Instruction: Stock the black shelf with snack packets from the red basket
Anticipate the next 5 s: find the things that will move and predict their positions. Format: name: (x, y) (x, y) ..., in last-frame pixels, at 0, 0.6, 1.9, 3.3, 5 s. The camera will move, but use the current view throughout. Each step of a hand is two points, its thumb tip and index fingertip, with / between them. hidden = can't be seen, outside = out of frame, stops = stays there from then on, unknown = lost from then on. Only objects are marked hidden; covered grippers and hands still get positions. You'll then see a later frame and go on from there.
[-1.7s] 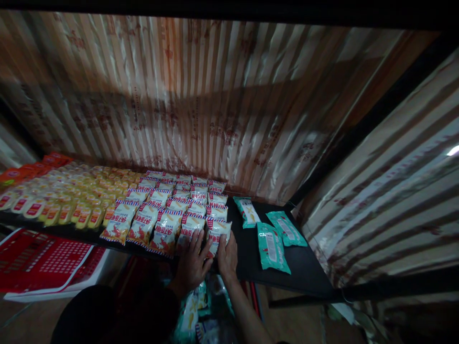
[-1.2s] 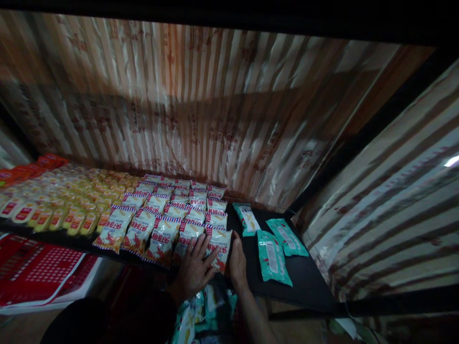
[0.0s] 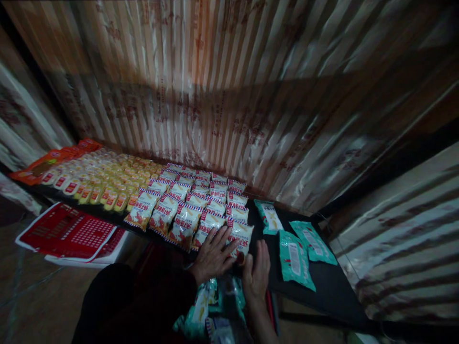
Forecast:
orange and white snack packet: hidden hidden hidden (184, 299) (196, 310)
left hand: (233, 260)/(239, 241) (195, 248)/(198, 231) (176, 278)/(181, 278) (175, 302)/(176, 298) (196, 291)/(196, 290)
right hand: (250, 257)/(257, 241) (231, 254)/(234, 238) (218, 293)/(222, 281) (206, 319)/(203, 318) (203, 316)/(201, 302)

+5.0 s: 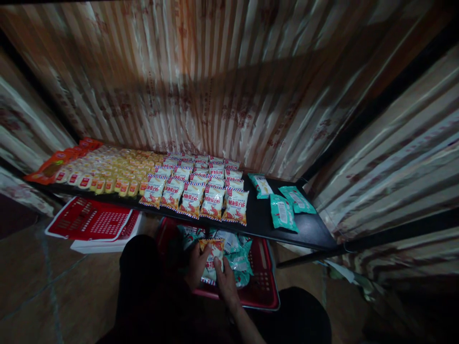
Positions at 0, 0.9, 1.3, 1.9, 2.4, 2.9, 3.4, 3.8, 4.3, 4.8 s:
orange and white snack packet: (211, 258) (215, 254) (213, 235) (194, 217) (190, 211) (191, 210) (192, 211) (194, 210) (192, 213) (234, 222)
left hand: (209, 243)/(209, 245) (207, 229)/(210, 238) (209, 242)/(204, 230) (191, 223)/(183, 210) (186, 216)/(177, 203) (187, 215)/(177, 202) (187, 215)/(179, 203) (188, 214)/(182, 202) (186, 216)/(180, 204) (226, 228)/(220, 212)
right hand: (217, 258)/(214, 253) (223, 253)/(222, 251) (218, 240)/(218, 239) (200, 218)/(199, 217) (201, 204)/(201, 202) (201, 186)/(201, 181) (201, 180)/(199, 180) (203, 175)/(201, 177) (210, 172)/(207, 171) (250, 181)/(249, 181)

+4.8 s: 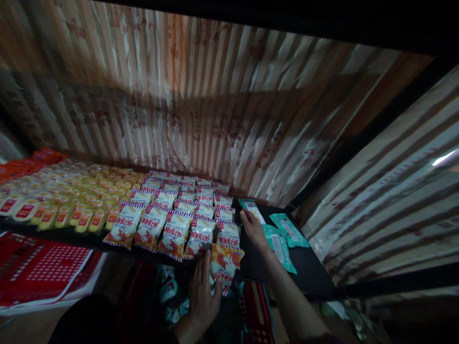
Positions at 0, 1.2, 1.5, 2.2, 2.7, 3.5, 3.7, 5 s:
orange and white snack packet: (224, 267) (233, 248) (236, 248) (230, 244) (231, 245) (228, 241) stops
left hand: (215, 277)/(209, 254) (236, 262)/(236, 247) (238, 261)/(239, 247) (231, 256)/(232, 241) (233, 257)/(231, 240) (233, 247)/(232, 233) (235, 250)/(232, 235) (234, 252)/(232, 234)
right hand: (242, 213)/(240, 210) (232, 210)/(232, 211) (237, 211)/(235, 211) (232, 205)/(228, 206) (248, 210)/(235, 207) (248, 221)/(235, 214) (251, 226)/(240, 217) (239, 234)/(241, 224)

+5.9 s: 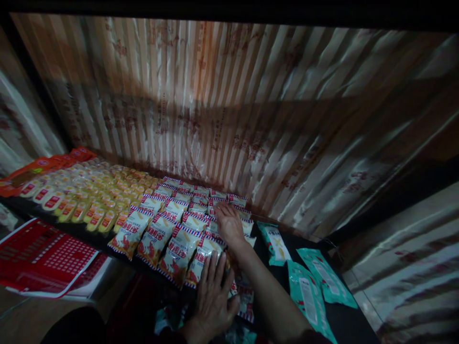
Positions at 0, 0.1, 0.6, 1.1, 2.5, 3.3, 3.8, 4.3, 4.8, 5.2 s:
orange and white snack packet: (224, 276) (224, 273) (221, 271) (221, 269) (224, 274) (223, 271) (233, 274) (240, 276) (231, 278) (231, 278)
left hand: (239, 296)/(235, 266) (236, 292)/(234, 264) (237, 292)/(233, 263) (234, 284)/(232, 258) (233, 288)/(231, 263) (238, 288)/(232, 261) (237, 289)/(234, 260) (210, 284)/(213, 262) (179, 275)/(177, 254) (180, 267)/(171, 248)
right hand: (218, 218)/(214, 209) (218, 216)/(217, 211) (213, 217)/(214, 220) (216, 213)/(215, 216) (210, 230)/(208, 232) (211, 225)/(209, 228) (259, 253)/(258, 241) (231, 295)/(240, 273) (197, 255)/(197, 238) (198, 253)/(204, 235)

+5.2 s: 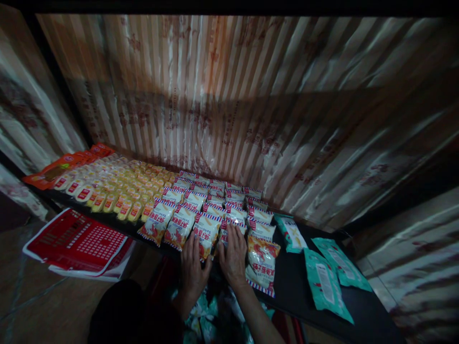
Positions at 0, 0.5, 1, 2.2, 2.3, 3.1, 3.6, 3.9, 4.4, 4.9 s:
left hand: (206, 254)/(198, 236) (210, 248)/(206, 234) (213, 246)/(216, 231) (219, 247)/(219, 230) (219, 247)/(219, 230) (219, 248)/(219, 229) (219, 248)/(219, 229) (219, 247)/(220, 229) (219, 243)/(220, 226) (215, 244)/(218, 227)
right hand: (222, 242)/(227, 225) (222, 242)/(227, 226) (228, 208)/(222, 202) (219, 195)/(217, 197) (219, 194)/(217, 196) (222, 188)/(220, 188) (213, 204)/(212, 209) (214, 205)/(212, 207) (215, 200)/(213, 200) (256, 265)/(264, 248)

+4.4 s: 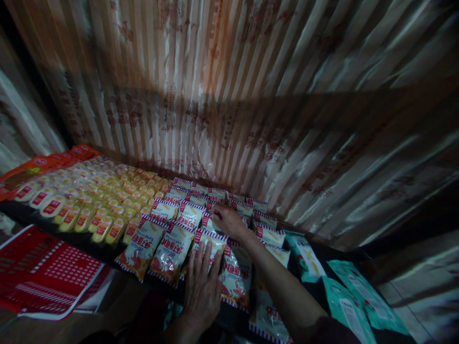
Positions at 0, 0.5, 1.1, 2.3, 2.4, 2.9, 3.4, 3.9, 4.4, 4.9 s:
orange and white snack packet: (270, 308) (276, 297) (273, 305) stops
left hand: (219, 274)/(221, 252) (214, 276)/(219, 255) (165, 266)/(163, 243) (154, 248)/(146, 230) (154, 248)/(147, 229) (152, 245)/(148, 227) (153, 244)/(152, 226) (157, 243)/(154, 226) (155, 246)/(148, 227) (200, 316)/(209, 292)
right hand: (214, 215)/(211, 214) (270, 313)/(281, 288) (197, 309)/(198, 281) (175, 267)/(168, 246) (175, 268)/(169, 247) (178, 273)/(170, 248) (177, 274)/(169, 249) (172, 272)/(166, 248) (182, 294)/(173, 262) (229, 326)/(234, 297)

